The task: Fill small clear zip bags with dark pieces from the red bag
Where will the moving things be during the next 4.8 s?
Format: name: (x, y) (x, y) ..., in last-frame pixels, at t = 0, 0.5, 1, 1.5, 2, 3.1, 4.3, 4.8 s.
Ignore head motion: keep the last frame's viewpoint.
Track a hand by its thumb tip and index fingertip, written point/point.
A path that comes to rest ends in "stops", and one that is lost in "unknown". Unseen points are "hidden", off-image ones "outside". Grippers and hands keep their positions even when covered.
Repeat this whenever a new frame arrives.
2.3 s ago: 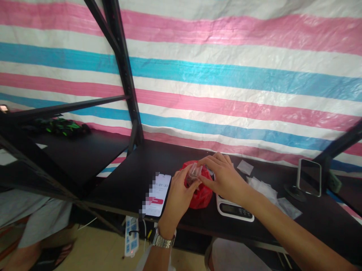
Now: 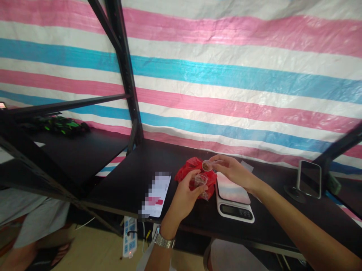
small clear zip bag: (200, 185) (200, 186) (198, 181) (204, 177) (210, 180) (179, 174) (197, 175) (195, 175)
small clear measuring cup: (208, 166) (203, 173) (217, 185) (215, 186) (224, 180) hidden (206, 164) (203, 167)
left hand: (205, 185)/(201, 171) (204, 178)/(202, 169) (199, 176)/(197, 166) (204, 176)/(204, 161) (217, 187)/(213, 171) (184, 172)/(182, 174) (201, 177)/(197, 167) (199, 175)/(195, 166)
right hand: (207, 165)/(207, 165) (209, 176)/(204, 171) (219, 178)/(205, 172) (214, 181)/(207, 182) (222, 176)/(218, 181) (195, 180)/(187, 176) (208, 161)/(209, 161) (202, 169)/(201, 164)

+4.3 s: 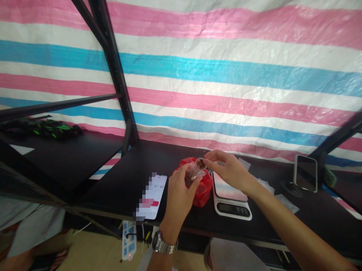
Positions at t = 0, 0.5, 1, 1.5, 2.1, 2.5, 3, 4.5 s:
small clear zip bag: (193, 175) (191, 175) (178, 169) (196, 177) (229, 179) (233, 183) (233, 183) (229, 186)
small clear measuring cup: (201, 163) (197, 166) (196, 174) (193, 174) (189, 175) stops
left hand: (197, 176)/(192, 167) (195, 174)/(190, 166) (181, 169)/(176, 162) (202, 179)/(195, 169) (217, 174)/(216, 173) (211, 177)/(215, 179) (210, 182)/(216, 183) (215, 184)/(221, 185)
right hand: (203, 160)/(204, 160) (196, 168)/(195, 163) (197, 170)/(198, 172) (205, 175)/(205, 176) (238, 171)/(235, 176) (241, 171)/(237, 172) (260, 173)/(253, 174) (234, 175)/(232, 177)

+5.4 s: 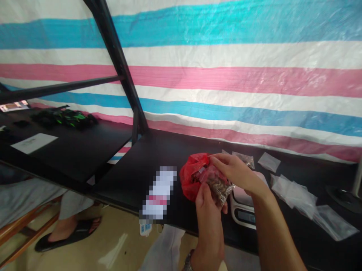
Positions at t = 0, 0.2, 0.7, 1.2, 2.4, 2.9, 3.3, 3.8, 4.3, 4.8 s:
small clear zip bag: (217, 186) (210, 188) (208, 184) (234, 179) (263, 188) (263, 188) (262, 188) (243, 186) (237, 182) (242, 184)
left hand: (211, 176)/(217, 184) (205, 177)/(210, 184) (203, 181)/(204, 177) (222, 186)/(226, 171) (229, 191)/(243, 190) (231, 192)/(246, 192) (229, 191)/(243, 190) (226, 178)/(229, 184) (223, 175)/(223, 175) (225, 175)/(225, 176)
right hand: (210, 158)/(210, 169) (202, 165)/(208, 179) (209, 172)/(204, 171) (245, 172)/(245, 169) (286, 173)/(277, 170) (270, 175)/(264, 172) (265, 173)/(261, 168) (250, 176)/(248, 166) (237, 173)/(237, 168) (237, 175)/(237, 169)

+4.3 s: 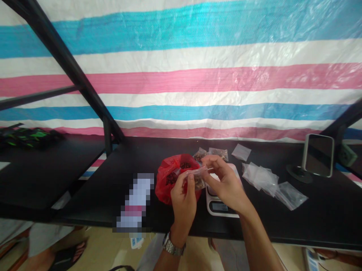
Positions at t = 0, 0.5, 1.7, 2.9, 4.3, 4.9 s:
small clear zip bag: (197, 179) (201, 180) (207, 179) (215, 184) (213, 186) (224, 155)
left hand: (191, 174)/(195, 173) (193, 174)/(196, 173) (197, 173)/(198, 172) (210, 176)/(214, 178) (206, 178)/(210, 184) (192, 178)/(199, 177)
right hand: (201, 170)/(202, 165) (202, 172)/(202, 167) (212, 171)/(212, 161) (216, 175)/(214, 164) (217, 173)/(225, 152) (238, 150)/(245, 149)

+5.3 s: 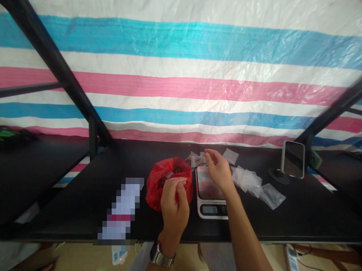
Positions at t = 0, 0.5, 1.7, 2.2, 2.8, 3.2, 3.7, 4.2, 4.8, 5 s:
small clear zip bag: hidden hidden hidden hidden hidden (247, 180) (211, 199) (204, 196) (158, 217) (167, 214)
left hand: (180, 183)/(188, 183) (180, 187)/(188, 189) (159, 192)/(141, 170) (165, 191)/(159, 173) (167, 198)/(174, 195) (188, 206)/(199, 208) (218, 204)/(208, 184) (213, 202)/(203, 181) (164, 219)/(165, 196) (170, 210)/(169, 196)
right hand: (208, 152)/(206, 151) (203, 160)/(200, 161) (194, 174)/(184, 166) (192, 191)/(182, 199) (253, 190)/(247, 182) (253, 184)/(246, 180) (215, 196)/(209, 188) (209, 191)/(204, 189) (172, 172)/(167, 173) (172, 175)/(171, 173)

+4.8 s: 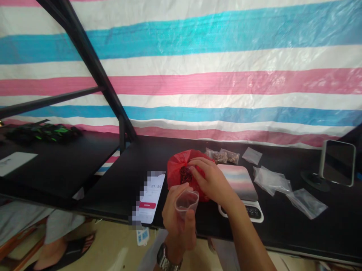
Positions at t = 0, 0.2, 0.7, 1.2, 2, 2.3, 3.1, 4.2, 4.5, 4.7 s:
small clear measuring cup: (193, 169) (195, 170) (199, 172) (198, 179) (197, 171) (192, 178) (200, 169) (212, 177) (209, 176) (208, 175)
small clear zip bag: (186, 207) (192, 206) (189, 210) (190, 205) (182, 204) (178, 200) (196, 188) (205, 192) (203, 190) (201, 190)
left hand: (192, 209)/(190, 189) (195, 203)/(193, 189) (188, 203)/(188, 194) (188, 198)/(192, 189) (180, 197)/(183, 190) (176, 192)/(180, 186) (201, 185)/(191, 174) (209, 189)/(201, 176) (207, 187)/(199, 174) (206, 187)/(196, 174)
right hand: (194, 167)/(188, 168) (192, 170)/(191, 169) (200, 172)/(195, 169) (198, 182)/(193, 180) (196, 172)/(195, 170) (190, 182)/(185, 179) (204, 168)/(202, 167) (219, 178)/(214, 174) (217, 182)/(208, 175) (216, 180)/(207, 172)

